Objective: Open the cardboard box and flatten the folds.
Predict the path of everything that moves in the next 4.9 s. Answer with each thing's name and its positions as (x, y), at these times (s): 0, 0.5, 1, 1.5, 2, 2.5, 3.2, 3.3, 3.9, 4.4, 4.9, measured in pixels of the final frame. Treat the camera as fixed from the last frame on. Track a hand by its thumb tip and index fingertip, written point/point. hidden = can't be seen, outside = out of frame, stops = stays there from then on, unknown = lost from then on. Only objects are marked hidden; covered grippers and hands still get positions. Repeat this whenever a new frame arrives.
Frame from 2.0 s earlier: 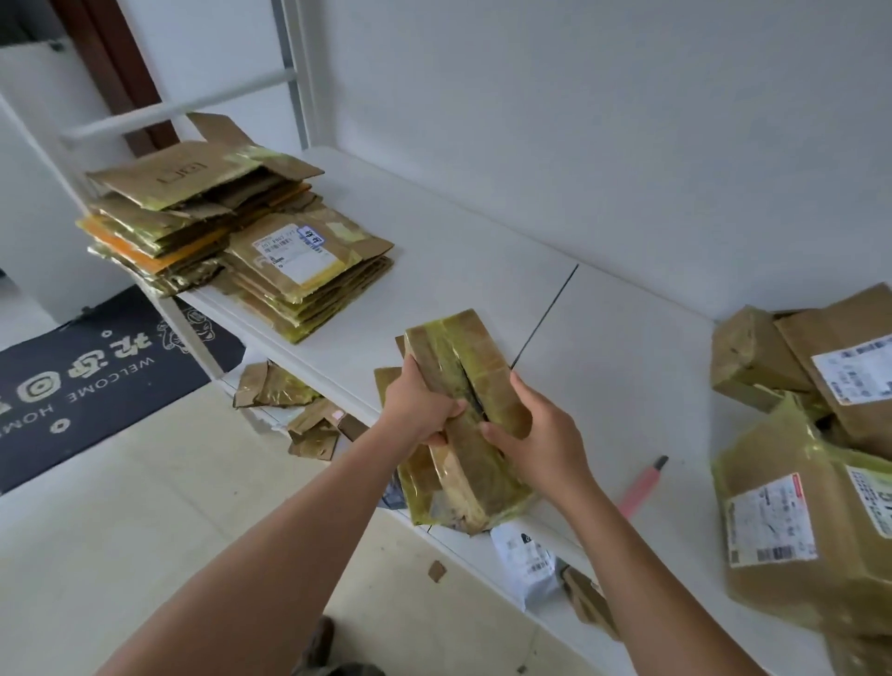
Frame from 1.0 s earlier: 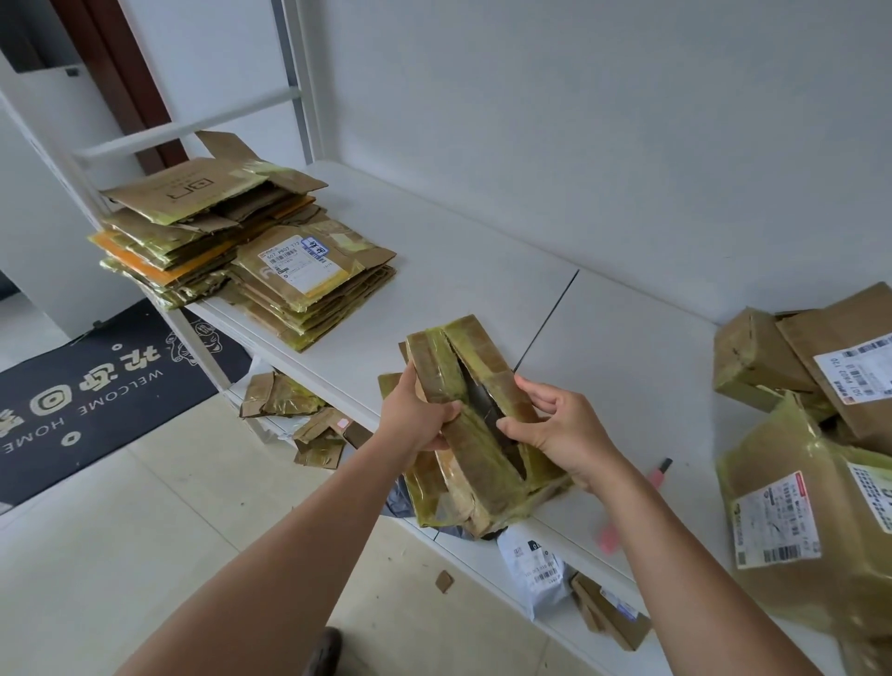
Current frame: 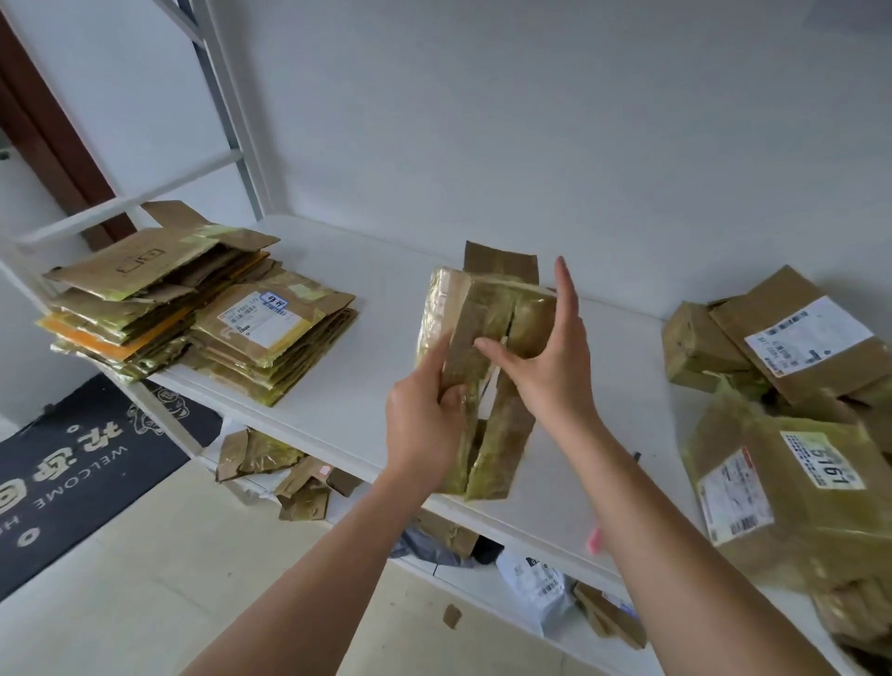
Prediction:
long cardboard box with yellow tape: (481, 374) (476, 378) (492, 384) (496, 387) (518, 398) (505, 396) (503, 403) (508, 403) (479, 405) (438, 392) (469, 455)
left hand: (447, 391)/(447, 326) (445, 359)/(438, 298) (466, 365)/(469, 308) (471, 366)/(481, 312) (473, 371)/(492, 319) (459, 367)/(471, 315) (483, 412)/(458, 352) (476, 423)/(464, 355) (444, 367)/(460, 286) (368, 331)/(369, 315) (420, 438)/(375, 398)
right hand: (476, 342)/(557, 265) (478, 366)/(496, 299) (506, 370)/(519, 305) (509, 363)/(529, 312) (572, 415)/(557, 338) (580, 388)/(521, 310) (539, 347)/(519, 317) (551, 348)/(530, 320) (514, 350)/(475, 322) (529, 399)/(523, 394) (497, 385)/(491, 390)

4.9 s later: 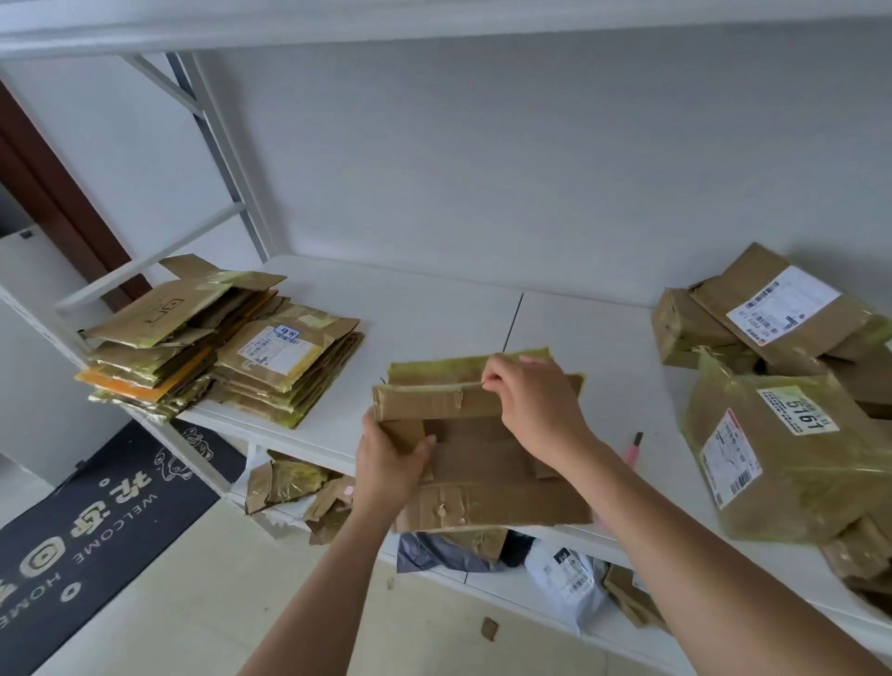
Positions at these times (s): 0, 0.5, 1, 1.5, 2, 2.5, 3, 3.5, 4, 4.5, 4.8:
long cardboard box with yellow tape: (477, 446) (484, 436) (490, 414) (478, 425) (473, 450) (472, 453) (445, 422) (170, 311) (119, 312) (139, 322) (141, 320)
left hand: (431, 436)/(386, 406) (426, 447)/(414, 377) (405, 417)/(399, 354) (344, 453)/(365, 413) (398, 490)/(391, 434) (403, 498)/(385, 438) (355, 425)/(355, 439) (157, 372)/(160, 374) (108, 351)/(117, 367) (136, 351)/(128, 334) (154, 353)/(131, 333)
right hand: (493, 379)/(489, 384) (504, 372)/(503, 361) (534, 407)/(592, 366) (576, 458)/(526, 429) (486, 454)/(517, 418) (490, 463)/(514, 435) (492, 429)/(524, 396) (267, 322)/(289, 279) (212, 303)/(220, 288) (202, 310)/(216, 291) (201, 314)/(222, 294)

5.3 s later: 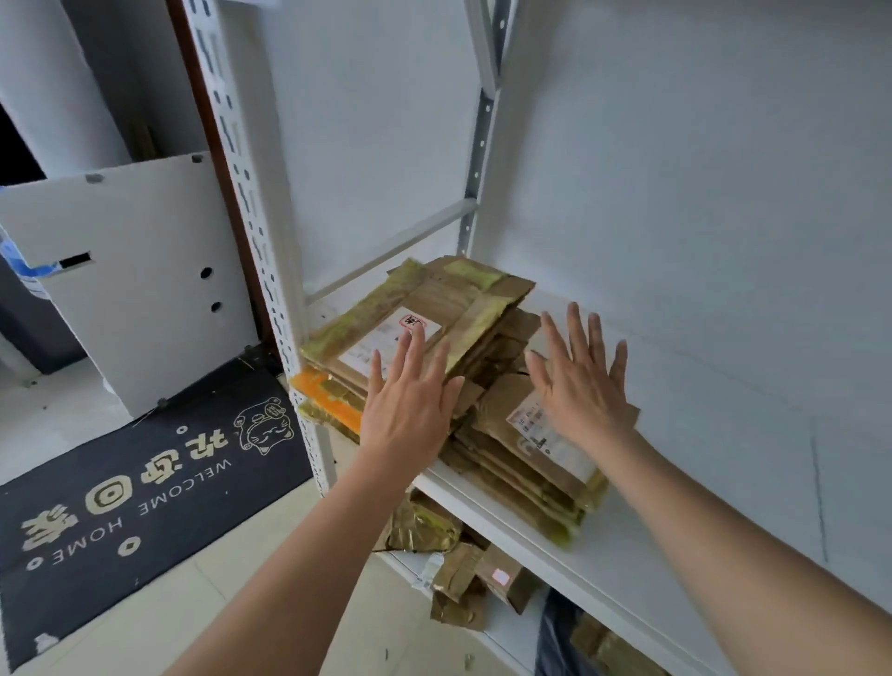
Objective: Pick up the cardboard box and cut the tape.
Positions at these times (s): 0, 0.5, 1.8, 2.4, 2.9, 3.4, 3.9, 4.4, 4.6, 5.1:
left hand: (459, 371)/(444, 329) outside outside outside outside outside outside outside outside outside
right hand: (531, 351)/(546, 310) outside outside outside outside outside outside outside outside outside

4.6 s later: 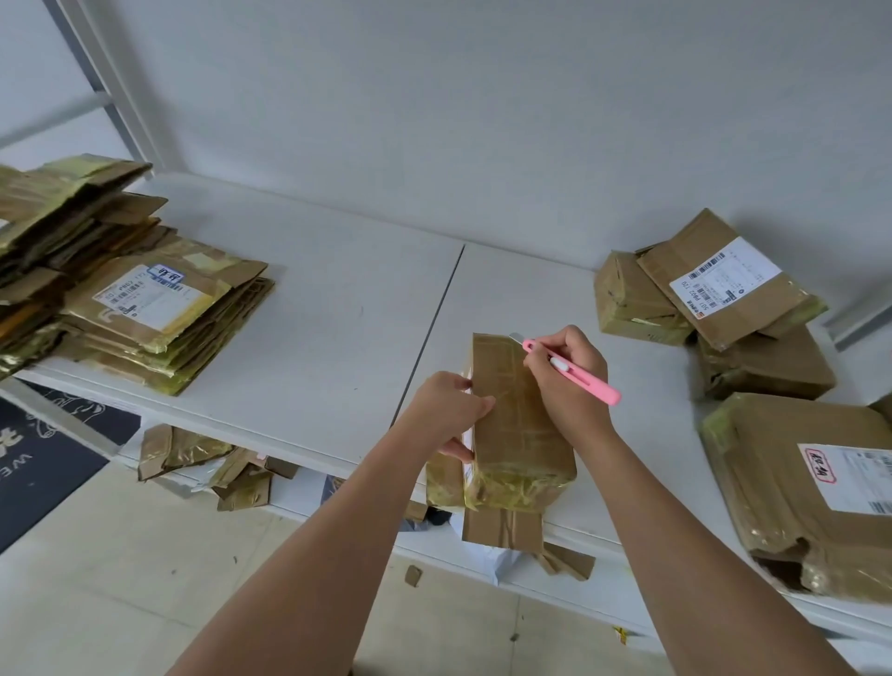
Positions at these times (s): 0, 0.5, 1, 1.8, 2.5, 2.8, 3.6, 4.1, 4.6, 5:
small taped cardboard box with 5161 label: (514, 432) (515, 432) (513, 433) (513, 438) (550, 435) (551, 435) (550, 434) (551, 434) (557, 436) (539, 469)
pink utility knife: (569, 369) (557, 370) (562, 382) (614, 535) (730, 473) (725, 521) (696, 530) (688, 559) (717, 457) (684, 474)
left hand: (492, 399)/(469, 384) (492, 397)/(470, 384) (494, 400)/(474, 398) (493, 404)/(476, 410) (567, 421)/(522, 387) (567, 426)/(559, 365) (563, 424)/(556, 364) (563, 423)/(556, 364) (566, 419)/(509, 347) (573, 459)/(547, 350)
right hand: (533, 348)/(539, 354) (529, 350)/(539, 361) (523, 361)/(532, 371) (554, 484)/(573, 511) (704, 430)/(688, 438) (694, 462)/(683, 468) (663, 469)/(656, 479) (654, 494)/(652, 507) (685, 406)/(680, 415) (671, 423)/(665, 428)

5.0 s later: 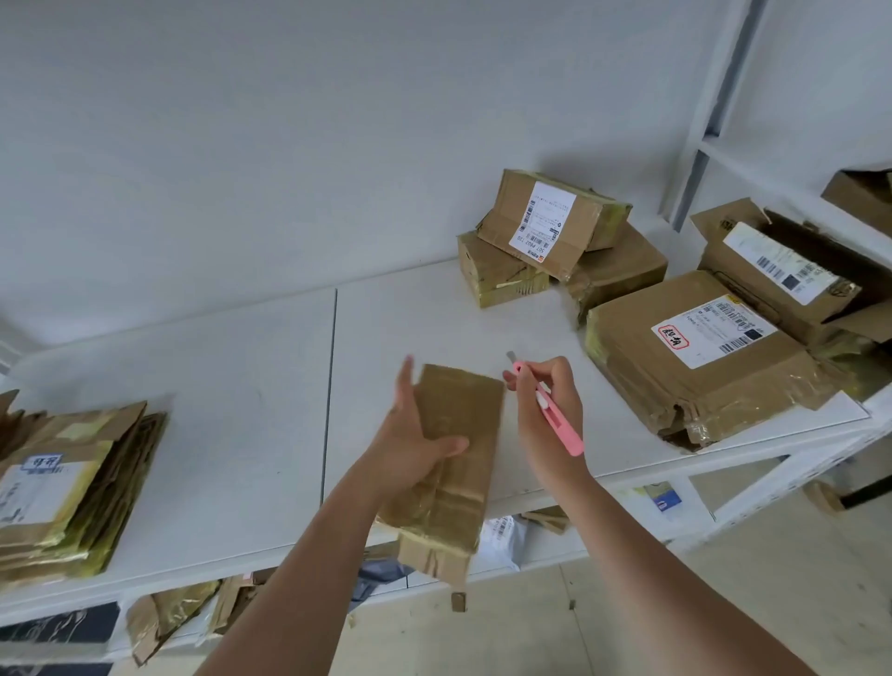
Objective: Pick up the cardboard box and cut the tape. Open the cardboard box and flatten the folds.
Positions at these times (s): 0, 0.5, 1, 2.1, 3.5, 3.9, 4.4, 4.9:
small taped cardboard box with 5161 label: (446, 463) (462, 444) (462, 447) (451, 447) (425, 411) (405, 415) (401, 410) (406, 407)
pink utility knife: (548, 407) (563, 419) (576, 411) (585, 430) hidden (456, 447) stops
left hand: (467, 439)/(411, 357) (435, 406)/(416, 379) (444, 406)/(427, 382) (436, 397)/(415, 404) (403, 387)/(393, 345) (363, 390)/(361, 356) (368, 389)/(356, 358) (361, 405)/(367, 384)
right hand: (525, 369)/(524, 376) (530, 384)/(528, 393) (531, 388)/(532, 401) (564, 399)/(562, 403) (425, 380)/(464, 336) (448, 388)/(449, 317) (439, 384)/(415, 316) (423, 377)/(438, 329)

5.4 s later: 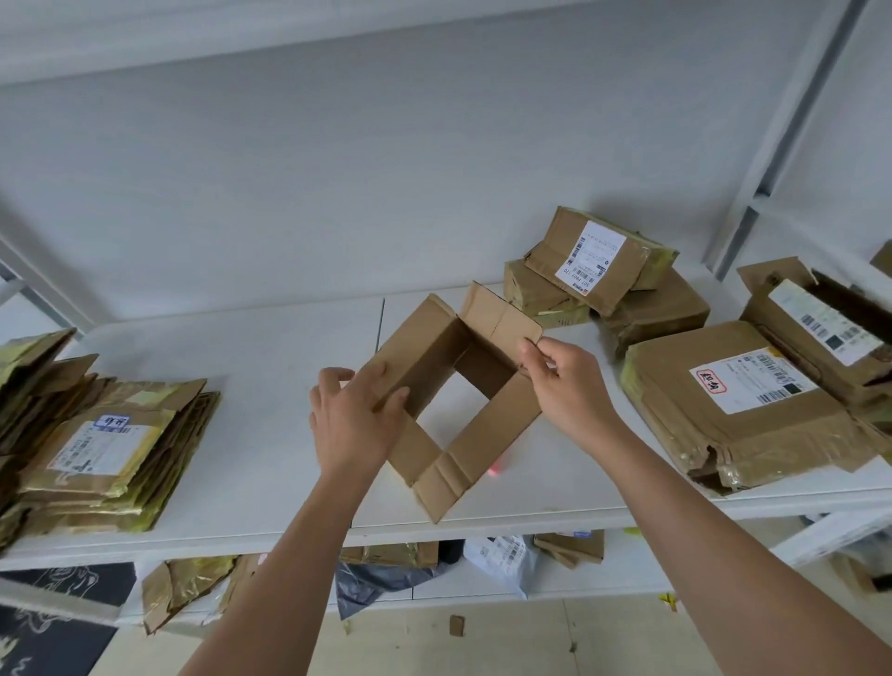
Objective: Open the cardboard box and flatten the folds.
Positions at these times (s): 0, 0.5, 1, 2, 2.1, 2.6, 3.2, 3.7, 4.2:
small taped cardboard box with 5161 label: (457, 397) (407, 380) (369, 429) (338, 439) (335, 443) (316, 448) (295, 396) (359, 408) (355, 409)
left hand: (396, 387)/(380, 367) (340, 420)/(279, 348) (261, 481)/(254, 414) (389, 465)/(359, 402) (370, 486)/(355, 412) (313, 514)/(334, 430) (325, 417)/(317, 396) (332, 408)/(343, 410) (317, 412)/(334, 414)
right hand: (523, 345)/(532, 380) (492, 346)/(492, 331) (466, 410)/(472, 411) (466, 452)/(448, 437) (459, 448)/(450, 423) (392, 481)/(379, 448) (411, 452)/(388, 438) (362, 485)/(358, 423) (369, 469)/(345, 443)

